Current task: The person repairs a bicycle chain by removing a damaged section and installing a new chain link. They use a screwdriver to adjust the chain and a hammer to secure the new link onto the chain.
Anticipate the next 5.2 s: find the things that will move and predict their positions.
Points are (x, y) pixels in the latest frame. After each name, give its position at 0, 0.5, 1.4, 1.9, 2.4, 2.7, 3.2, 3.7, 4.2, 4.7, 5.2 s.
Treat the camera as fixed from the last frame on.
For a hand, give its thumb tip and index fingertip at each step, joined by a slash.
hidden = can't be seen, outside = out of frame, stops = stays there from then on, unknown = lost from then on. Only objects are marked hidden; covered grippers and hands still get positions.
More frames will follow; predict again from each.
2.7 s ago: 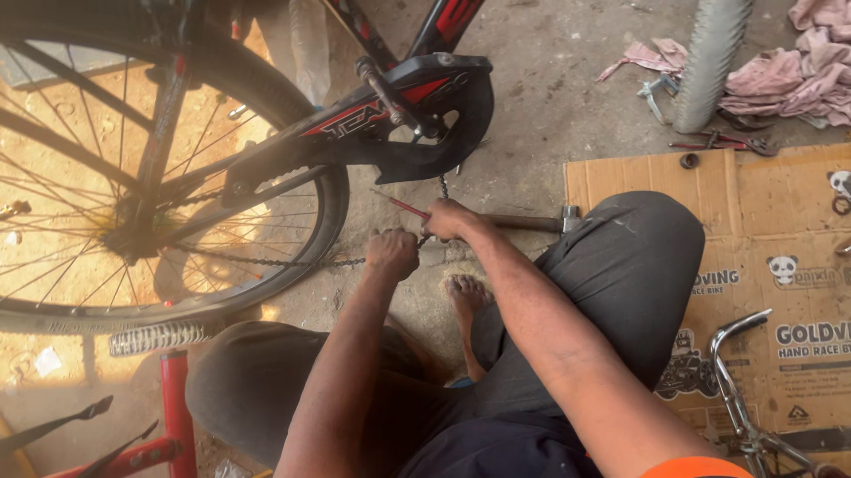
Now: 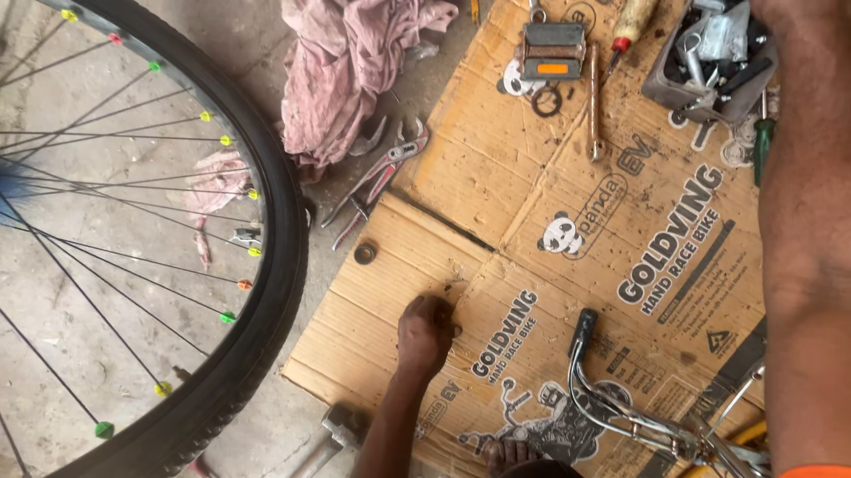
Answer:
silver toothed chainring: hidden hidden (467, 246) (446, 312) (446, 312) (446, 312) (446, 312) (443, 307) (423, 381) outside outside
pink cloth rag: (343, 69) (343, 69) (343, 69) (343, 69) (334, 232) (328, 340) stops
left hand: (456, 327)/(447, 312) (455, 326)/(447, 313) (359, 343)/(353, 337) (363, 340)/(350, 340) (364, 340)/(350, 340) (368, 343)/(353, 339) (367, 353)/(351, 338) (291, 472)/(283, 456) outside outside outside

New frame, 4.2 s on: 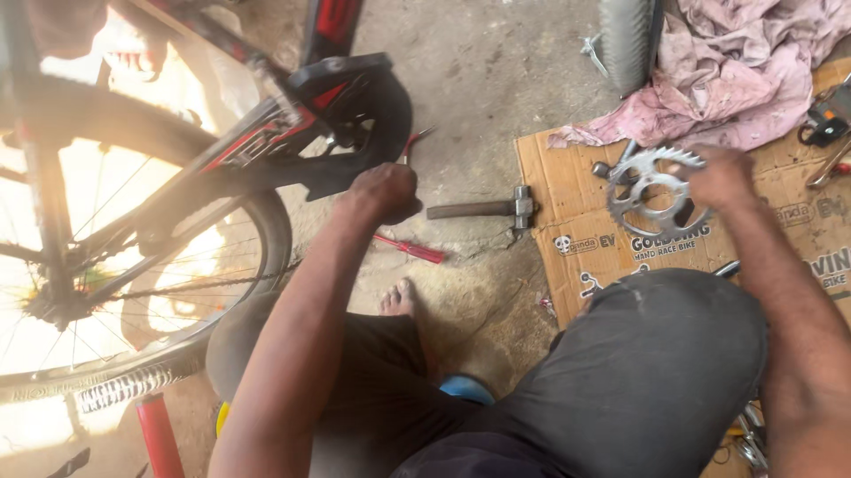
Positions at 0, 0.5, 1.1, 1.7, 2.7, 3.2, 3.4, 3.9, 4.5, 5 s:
bicycle chain: (273, 276) (273, 276) (273, 276) (329, 245) (337, 251) (311, 234) (367, 246) (369, 250) (385, 238) (384, 233)
silver toothed chainring: (658, 194) (515, 199) (441, 180) (417, 216) (392, 246) (384, 254) stops
left hand: (415, 207)/(406, 202) (496, 359)/(495, 349) (477, 405)/(479, 390) (341, 256)/(331, 238) (324, 271)/(325, 270) (265, 226)/(277, 225) (327, 238)/(338, 241) (347, 275)/(351, 281) (343, 253)/(335, 259) (343, 251)/(335, 246)
right hand: (661, 166)/(679, 144) (527, 164)/(528, 147) (453, 152)/(452, 148) (435, 199)/(432, 197) (411, 227)/(410, 228) (406, 231)/(413, 214) (398, 225)/(397, 193) (373, 266)/(363, 250) (402, 236)/(390, 218) (393, 255)/(382, 233)

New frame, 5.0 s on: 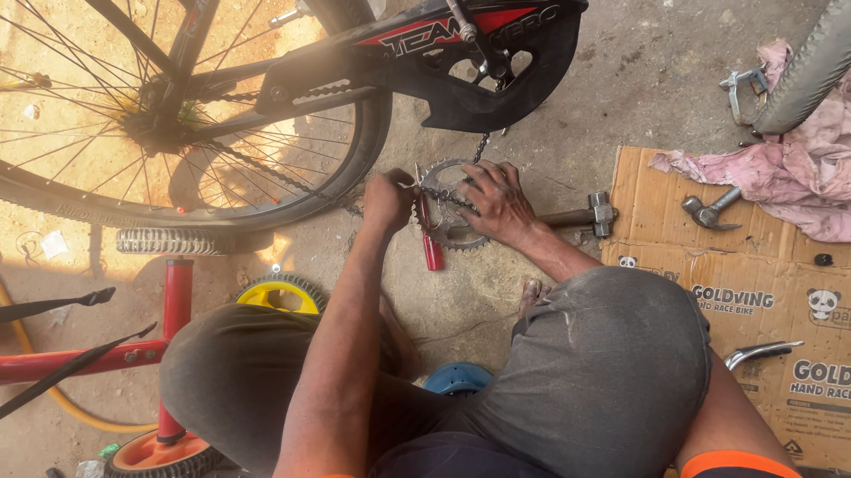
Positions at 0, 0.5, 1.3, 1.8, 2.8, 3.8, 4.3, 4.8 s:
steel claw hammer: (722, 203) (722, 203) (714, 209) (660, 226) (516, 210) (521, 201) stops
left hand: (418, 189)/(411, 181) (420, 182)/(416, 180) (420, 183)/(416, 184) (418, 186)/(413, 189) (423, 183)/(417, 183) (426, 185)/(418, 185) (432, 189)/(431, 188) (430, 183)/(428, 182)
right hand: (463, 211)/(463, 185) (495, 177)/(503, 163) (676, 202)/(698, 202) (640, 234)/(649, 216) (498, 212)/(483, 190) (500, 209)/(493, 175) (504, 208)/(504, 174) (504, 214)/(506, 181)

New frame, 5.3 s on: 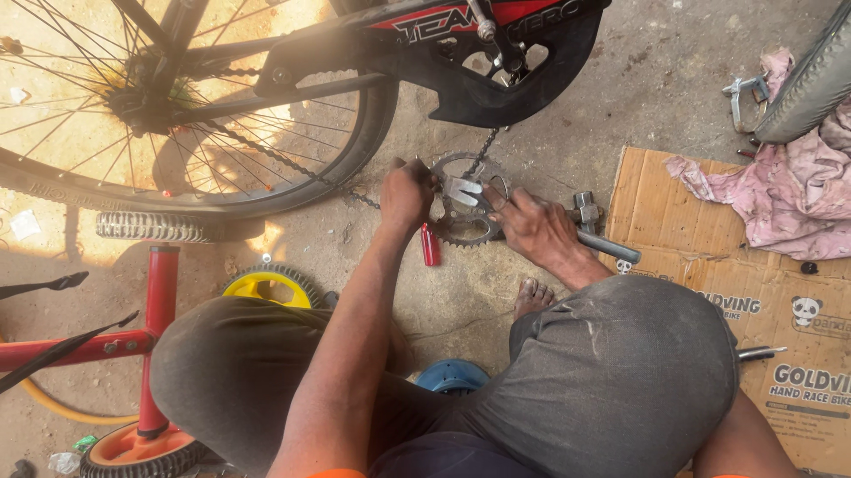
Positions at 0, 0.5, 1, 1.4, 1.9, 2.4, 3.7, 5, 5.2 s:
bicycle chain: (437, 183) (442, 185) (441, 183) (443, 185) (450, 186) (448, 187) (426, 174) (409, 145) (413, 153)
steel claw hammer: (516, 210) (525, 197) (520, 196) (527, 194) (602, 202) (604, 174) stops
left hand: (432, 176)/(428, 176) (429, 178)/(430, 178) (429, 180)/(426, 178) (428, 182)/(428, 180) (439, 199)/(439, 175) (437, 195)/(437, 178) (417, 176)/(424, 184) (402, 146)/(405, 151) (411, 157)/(405, 158)
right hand: (498, 216)/(485, 188) (504, 202)/(496, 172) (499, 202)/(485, 172) (507, 196)/(504, 162) (568, 176)/(575, 154) (474, 169)/(463, 163) (435, 175)/(423, 164) (428, 147)/(428, 149) (437, 155)/(439, 152)

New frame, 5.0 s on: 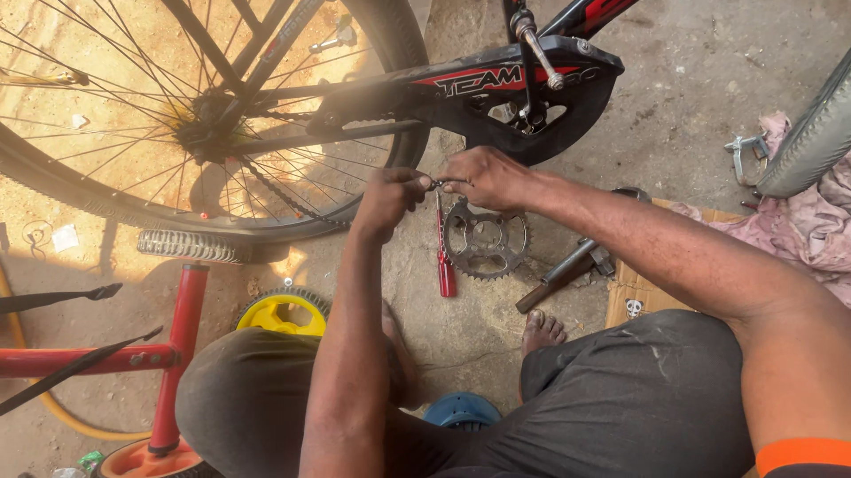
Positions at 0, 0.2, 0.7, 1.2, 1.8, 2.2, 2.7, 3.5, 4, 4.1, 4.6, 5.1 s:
bicycle chain: (436, 183) (439, 191) (441, 156) (444, 154) (442, 164) (431, 165) (428, 164) (430, 161) (440, 157) (446, 160) (437, 165) (442, 137)
left hand: (430, 184)/(432, 188) (436, 194)/(431, 194) (437, 164)/(439, 168) (438, 155)/(440, 156) (430, 160)/(436, 171) (426, 160)/(422, 176) (420, 157)/(423, 168) (430, 151)/(426, 165) (432, 151)/(434, 167) (436, 150)/(441, 162) (430, 161)/(426, 168) (428, 140)/(436, 147)
right hand: (454, 186)/(453, 187) (461, 193)/(462, 191) (449, 166)/(436, 150) (454, 158)/(451, 142) (449, 169)/(446, 160) (437, 167)/(443, 167) (433, 162)/(431, 175) (440, 159)/(441, 168) (453, 150)/(446, 157) (457, 147)/(451, 158) (442, 165)/(447, 174) (462, 126)/(458, 137)

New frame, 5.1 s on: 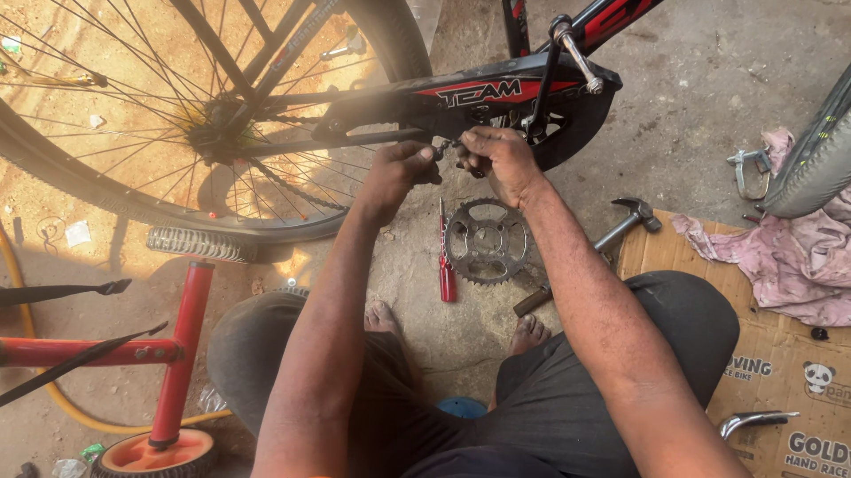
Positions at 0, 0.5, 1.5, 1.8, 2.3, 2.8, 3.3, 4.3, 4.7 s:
bicycle chain: (445, 146) (437, 148) (427, 165) (421, 168) (429, 157) (431, 206) (452, 217) (462, 228) (486, 245)
left hand: (432, 148)/(439, 156) (433, 153)/(441, 161) (421, 156)/(425, 166) (424, 186)/(415, 188) (418, 178)/(419, 160) (424, 182)/(434, 208) (450, 197)/(450, 210) (450, 223)/(447, 223) (484, 260)/(484, 258)
right hand: (465, 136)/(461, 146) (448, 128)/(449, 147) (431, 160)/(431, 170) (442, 144)/(442, 156) (441, 169)/(430, 160) (430, 219)/(426, 214) (463, 214)/(454, 206) (487, 220)/(474, 211) (533, 224)/(538, 223)

